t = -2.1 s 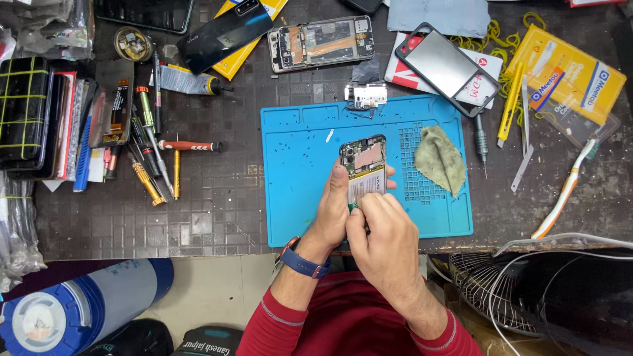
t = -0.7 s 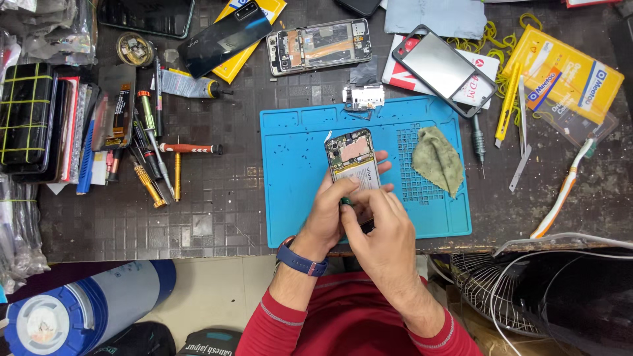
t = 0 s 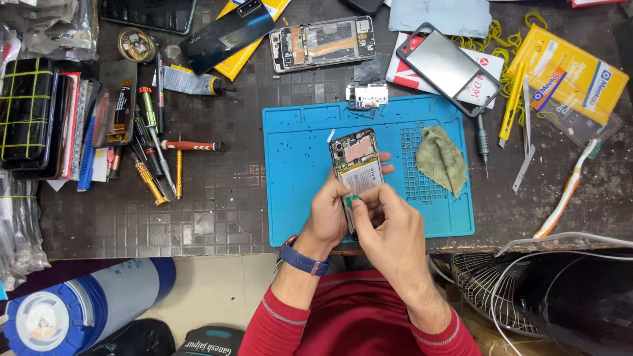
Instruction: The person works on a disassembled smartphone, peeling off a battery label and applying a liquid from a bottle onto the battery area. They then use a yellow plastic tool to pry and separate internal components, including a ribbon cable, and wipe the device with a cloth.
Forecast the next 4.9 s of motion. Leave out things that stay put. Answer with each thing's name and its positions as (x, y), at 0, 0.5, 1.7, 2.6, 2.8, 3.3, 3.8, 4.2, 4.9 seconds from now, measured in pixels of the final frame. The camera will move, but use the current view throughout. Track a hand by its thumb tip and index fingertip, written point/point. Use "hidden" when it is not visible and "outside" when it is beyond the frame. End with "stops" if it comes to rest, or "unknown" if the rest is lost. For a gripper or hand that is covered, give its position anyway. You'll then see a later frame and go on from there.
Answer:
opened smartphone with exposed battery: (360, 178) (355, 181) (356, 178) (361, 178) (364, 181) (367, 186) (369, 188) (365, 184) (362, 184)
left hand: (348, 180)/(372, 147) (343, 186)/(358, 143) (336, 180)/(358, 141) (333, 161)/(378, 151) (334, 161)/(379, 154) (342, 164)/(384, 162) (343, 165)/(384, 163) (344, 163)/(380, 150) (366, 163)/(373, 155)
right hand: (356, 202)/(363, 204) (350, 228)/(369, 210) (346, 221)/(358, 220) (350, 206)/(362, 210) (353, 209)/(364, 218) (358, 207)/(368, 219) (360, 211)/(364, 221) (358, 212)/(371, 218) (362, 217)/(364, 221)

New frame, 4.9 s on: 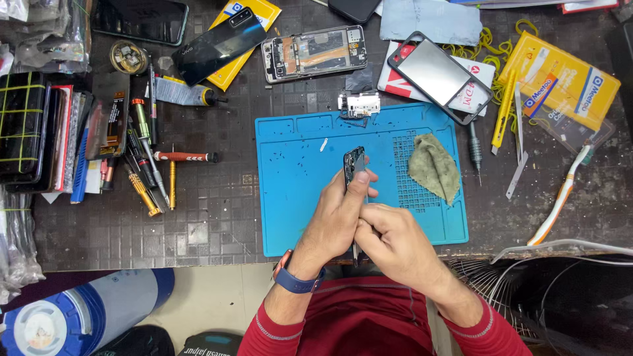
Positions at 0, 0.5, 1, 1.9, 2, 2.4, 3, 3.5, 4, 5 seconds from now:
opened smartphone with exposed battery: (358, 193) (358, 194) (360, 199) (359, 203) (359, 203) (359, 193) (363, 196) (363, 195) (358, 197) (369, 201)
left hand: (361, 172)/(370, 162) (356, 175)/(371, 165) (346, 176)/(370, 156) (359, 228)/(368, 156) (359, 225)/(367, 155) (358, 198)/(365, 154) (347, 183)/(375, 159) (340, 174)/(375, 158) (351, 198)/(373, 160) (370, 205)/(381, 191)
right hand: (358, 226)/(360, 230) (361, 220)/(372, 230) (360, 230)/(370, 233) (369, 247)/(372, 243) (367, 247)/(370, 244) (359, 244)/(366, 231) (361, 230)/(370, 234) (359, 219)/(370, 228) (355, 218)/(363, 227) (379, 221)/(378, 228)

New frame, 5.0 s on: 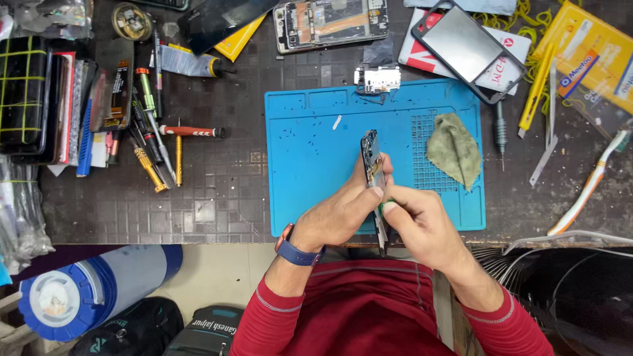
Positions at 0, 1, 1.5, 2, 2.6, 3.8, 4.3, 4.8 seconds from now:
opened smartphone with exposed battery: (376, 185) (364, 191) (358, 189) (349, 185) (352, 184) (350, 191) (361, 191) (336, 186)
black-edged translucent phone case: (468, 51) (468, 51) (468, 51) (468, 51) (468, 51) (468, 51) (483, 40) (577, 19)
left hand: (376, 189)/(389, 174) (365, 200)/(374, 150) (347, 198)/(370, 164) (345, 191)/(367, 137) (345, 195)/(368, 139) (337, 204)/(350, 161) (338, 203)/(344, 169) (310, 161)/(317, 150)
right hand: (385, 205)/(384, 213) (374, 212)/(371, 226) (368, 213)/(372, 227) (341, 223)/(358, 210) (344, 217)/(358, 220) (530, 118)/(579, 103) (467, 87)/(525, 44) (519, 48)/(568, 18)

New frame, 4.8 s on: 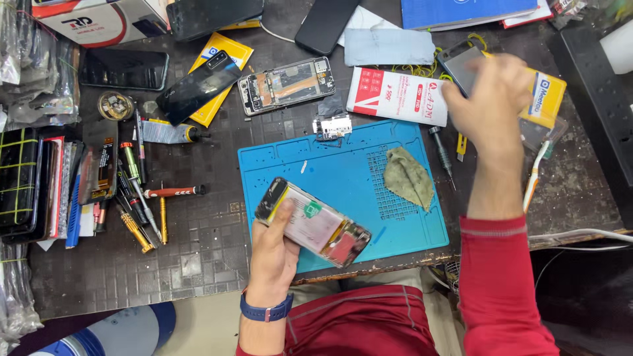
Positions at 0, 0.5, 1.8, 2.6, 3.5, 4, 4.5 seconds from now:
opened smartphone with exposed battery: (314, 222) (316, 222) (321, 215) (327, 216) (328, 222) stops
black-edged translucent phone case: (470, 71) (472, 89) stops
black printed plastic sheet with pale blue back: (389, 46) (384, 43) (378, 197) (406, 187) (382, 175) (356, 180) (349, 177)
left hand: (287, 203)/(294, 193) (311, 208)/(312, 184) (343, 207)/(327, 194) (346, 209)/(334, 200) (317, 194)/(329, 189) stops
right hand: (448, 91)/(478, 66) (404, 66)/(418, 37) (359, 215)/(370, 203) (352, 207)/(360, 199) (344, 193)/(346, 191) (340, 193)/(344, 188) (338, 191)/(340, 184)

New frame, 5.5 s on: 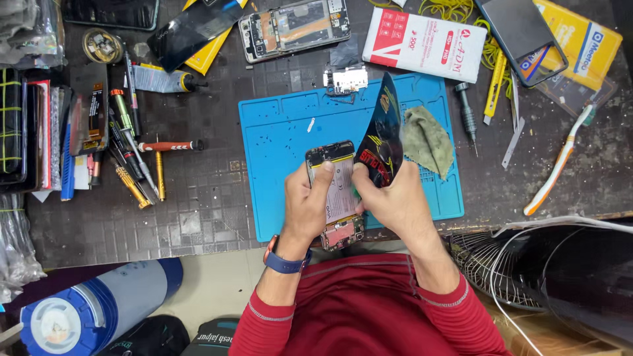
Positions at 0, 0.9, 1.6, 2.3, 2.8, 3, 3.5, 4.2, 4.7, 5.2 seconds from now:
black printed plastic sheet with pale blue back: (383, 133) (375, 132) (383, 132) (405, 129) (379, 105) (367, 119) (393, 115) (398, 120) (403, 119) (366, 108)
left hand: (329, 164)/(340, 160) (334, 164)/(342, 163) (341, 168)/(348, 163) (336, 162)/(345, 160) (316, 160)/(333, 158) (327, 162)/(335, 163) (327, 164)/(335, 161) (334, 166)/(341, 165) (334, 166)/(342, 165) (322, 164)/(360, 155)
right hand: (355, 167)/(355, 171) (360, 165)/(361, 172) (366, 162)/(370, 160) (352, 200)/(371, 183) (374, 185)/(370, 180) (367, 183)/(370, 171) (358, 182)/(361, 172) (347, 197)/(364, 176) (366, 184)/(367, 182) (374, 179)/(373, 164)

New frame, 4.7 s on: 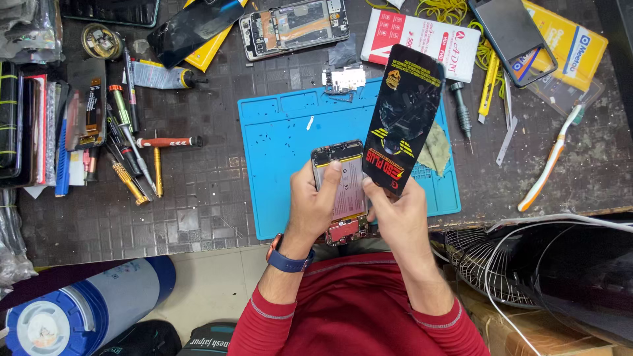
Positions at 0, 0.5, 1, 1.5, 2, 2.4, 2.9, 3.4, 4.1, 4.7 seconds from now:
black printed plastic sheet with pale blue back: (404, 119) (367, 108) (384, 104) (387, 112) (393, 107) (390, 105) stops
white plastic bottle: hidden hidden hidden outside outside outside outside outside outside (573, 33)
small white bottle cap: hidden hidden hidden hidden hidden hidden outside (549, 109) stops
left hand: (336, 163)/(344, 163) (325, 162)/(361, 153) (320, 164)/(356, 158) (325, 165)/(353, 153) (317, 147)/(356, 154) (322, 148)/(357, 152) (329, 156)/(359, 152) (338, 169)/(359, 149) (311, 143)/(361, 143) (311, 140)/(358, 141)
right hand: (366, 182)/(367, 180) (375, 178)/(373, 163) (387, 187)/(391, 178) (498, 135)/(523, 126) outside outside (615, 74)/outside (601, 62)/outside outside (563, 37)/outside

